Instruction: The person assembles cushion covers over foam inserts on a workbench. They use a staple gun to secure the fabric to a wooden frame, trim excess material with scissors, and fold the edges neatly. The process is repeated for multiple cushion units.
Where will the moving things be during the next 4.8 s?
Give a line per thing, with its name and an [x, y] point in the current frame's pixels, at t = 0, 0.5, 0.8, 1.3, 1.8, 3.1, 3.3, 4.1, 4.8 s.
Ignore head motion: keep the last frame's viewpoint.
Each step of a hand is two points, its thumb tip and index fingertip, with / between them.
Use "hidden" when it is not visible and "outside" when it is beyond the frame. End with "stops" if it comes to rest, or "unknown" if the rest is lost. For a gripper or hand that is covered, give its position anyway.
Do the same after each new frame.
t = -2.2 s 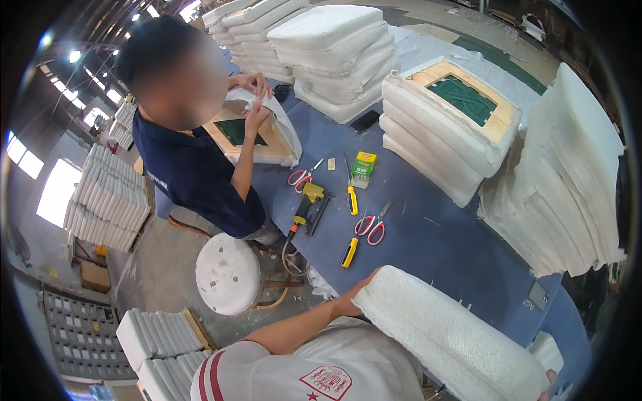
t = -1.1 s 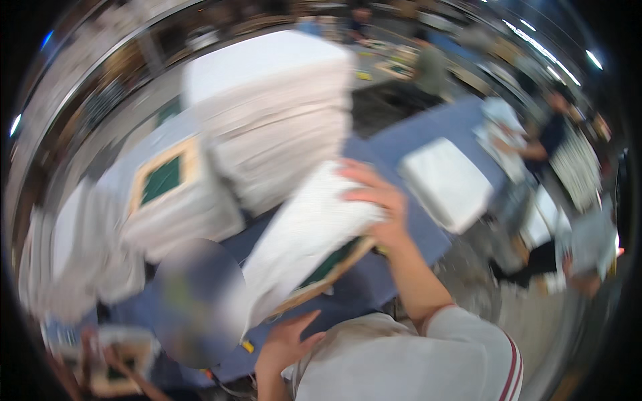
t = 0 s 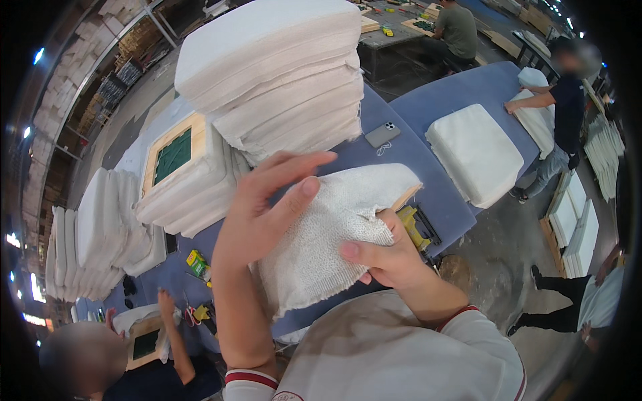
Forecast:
white fabric-covered seat cushion with wooden frame: [326, 236] [356, 223] [352, 232] [359, 234] [319, 213] [305, 238] [303, 239] [327, 222] [351, 231]
left hand: [308, 175]/[320, 167] [346, 189]/[364, 175] [321, 196]/[344, 195] [341, 202]/[336, 172] [298, 179]/[270, 149] [274, 257]/[234, 212] [277, 258]/[237, 214] [333, 223]/[288, 181] [344, 241]/[310, 204]
right hand: [345, 242]/[332, 231] [382, 215]/[363, 182] [366, 236]/[358, 199] [371, 234]/[361, 212] [313, 186]/[302, 187] [284, 251]/[298, 278] [289, 259]/[295, 274] [351, 219]/[330, 211] [367, 241]/[347, 218]

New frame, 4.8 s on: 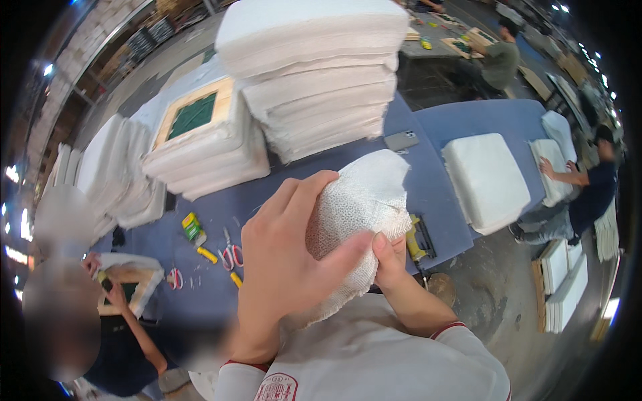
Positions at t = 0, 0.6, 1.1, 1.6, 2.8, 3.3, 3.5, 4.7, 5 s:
white fabric-covered seat cushion with wooden frame: [361, 221] [308, 276] [316, 254] [329, 216] [330, 204] [340, 217] [337, 218] [336, 227] [332, 210]
left hand: [355, 228]/[329, 184] [271, 303]/[283, 278] [255, 260]/[249, 245] [267, 275]/[242, 252] [287, 245]/[246, 198] [319, 249]/[291, 203] [317, 249]/[285, 203] [360, 211]/[378, 159] [364, 205]/[382, 151]
right hand: [374, 234]/[357, 209] [331, 293]/[313, 261] [381, 210]/[360, 182] [400, 177]/[380, 162] [368, 239]/[356, 249] [396, 245]/[341, 226] [355, 240]/[331, 227] [335, 190]/[333, 176] [339, 180]/[336, 167]

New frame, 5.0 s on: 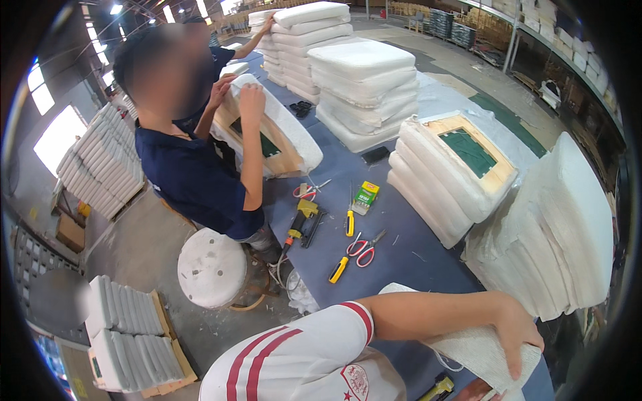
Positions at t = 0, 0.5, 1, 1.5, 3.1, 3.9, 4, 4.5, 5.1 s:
white fabric-covered seat cushion with wooden frame: [476, 351] [467, 329] [487, 348] [469, 346] [474, 305] [459, 309] [457, 307] [433, 325] [415, 312]
yellow pneumatic staple gun: [437, 389] [437, 389] [437, 389] [437, 389] [435, 394] [436, 390] [437, 389] outside outside
left hand: [500, 380]/[530, 366] [497, 381]/[544, 356] [506, 372]/[524, 365] [463, 368]/[479, 353] [505, 307]/[519, 255] [445, 332]/[482, 270] [435, 334]/[471, 269] [474, 341]/[531, 305] [353, 362]/[354, 349]
right hand: [497, 342]/[501, 330] [504, 387]/[510, 371] [527, 382]/[525, 364] [475, 368]/[467, 356] [411, 397]/[436, 395] [417, 393]/[437, 390] [419, 391]/[438, 388] [429, 398]/outside outside

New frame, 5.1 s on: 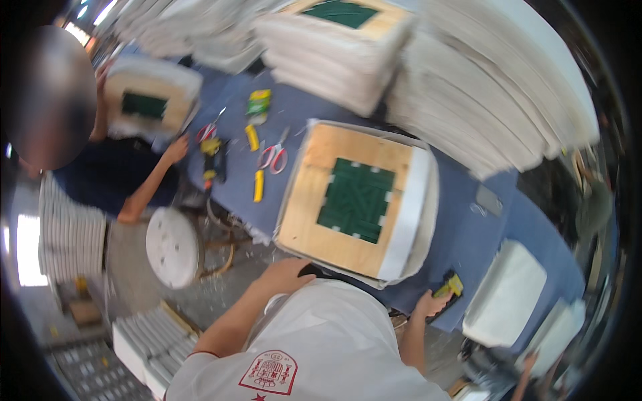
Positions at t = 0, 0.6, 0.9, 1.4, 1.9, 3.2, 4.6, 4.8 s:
white fabric-covered seat cushion with wooden frame: [356, 200] [356, 200] [356, 200] [351, 196] [346, 197] [336, 226] [332, 231] [332, 233]
red and white handled scissors: [275, 154] [275, 154] [283, 155] [240, 193] [275, 253] [338, 308] stops
left hand: [311, 277]/[309, 262] [276, 194]/[276, 191] [286, 165]/[278, 161] [244, 207]/[248, 203] [271, 266]/[294, 271] [340, 313]/[360, 315] [347, 308]/[360, 310] [350, 308]/[359, 311]
right hand: [430, 293]/[453, 292] [347, 229]/[364, 209] [342, 233]/[360, 210] [329, 262]/[321, 233] [347, 284]/[350, 298] [355, 298]/[356, 309] stops

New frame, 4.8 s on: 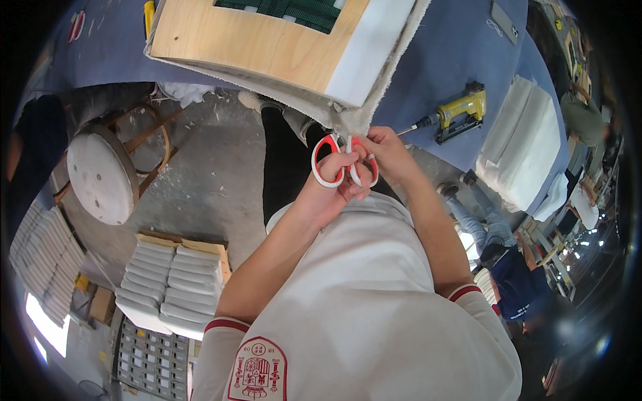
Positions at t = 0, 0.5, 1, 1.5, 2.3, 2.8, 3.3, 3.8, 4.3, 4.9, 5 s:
white fabric-covered seat cushion with wooden frame: [286, 30] [297, 44] [318, 38] [319, 34] [302, 19] [297, 2] [298, 6] outside stops
red and white handled scissors: [342, 150] [334, 145] [337, 152] [333, 146] [336, 143] [338, 141] [334, 143] [331, 159] [231, 196] [183, 158] [184, 178]
left hand: [352, 152]/[368, 154] [341, 145]/[364, 151] [344, 159]/[363, 161] [335, 143]/[363, 151] [343, 143]/[365, 150] [344, 141]/[366, 145] [343, 143]/[365, 150] [340, 161]/[354, 170] [240, 191]/[246, 192] [183, 173]/[184, 163] [181, 177]/[187, 172]
right hand: [354, 135]/[349, 146] [360, 133]/[370, 137] [336, 98]/[323, 98] [346, 103]/[335, 102] [339, 92]/[335, 91] [348, 104]/[336, 102] [341, 100]/[335, 99] [359, 66]/[354, 55] [350, 93]/[348, 88] [229, 111]/[226, 107] [213, 123]/[213, 121]

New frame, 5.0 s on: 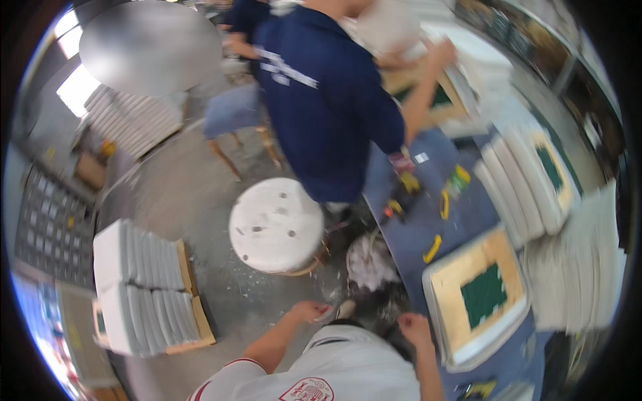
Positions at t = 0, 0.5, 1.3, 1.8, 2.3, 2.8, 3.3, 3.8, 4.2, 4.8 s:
white fabric-covered seat cushion with wooden frame: [480, 298] [480, 298] [463, 299] [487, 321] [516, 329] [469, 309] [457, 316] [453, 314] [454, 309] [453, 307]
red and white handled scissors: [323, 313] [286, 332] [327, 303] [336, 302] [348, 301] [363, 299] [409, 359] [408, 344] stops
left hand: [327, 311]/[325, 311] [286, 336]/[280, 336] [327, 313]/[324, 316] [333, 278]/[329, 278] [366, 267]/[365, 263] [361, 318]/[358, 309] [411, 368]/[405, 376] [407, 352]/[402, 361] stops
right hand: [402, 322]/[400, 320] [375, 305]/[382, 298] [500, 270]/[502, 267] [512, 321]/[528, 307] [515, 378]/[512, 384] [421, 350]/[411, 344] [411, 329]/[397, 331] [404, 331]/[391, 328] [401, 329]/[387, 325] [400, 326]/[384, 325]

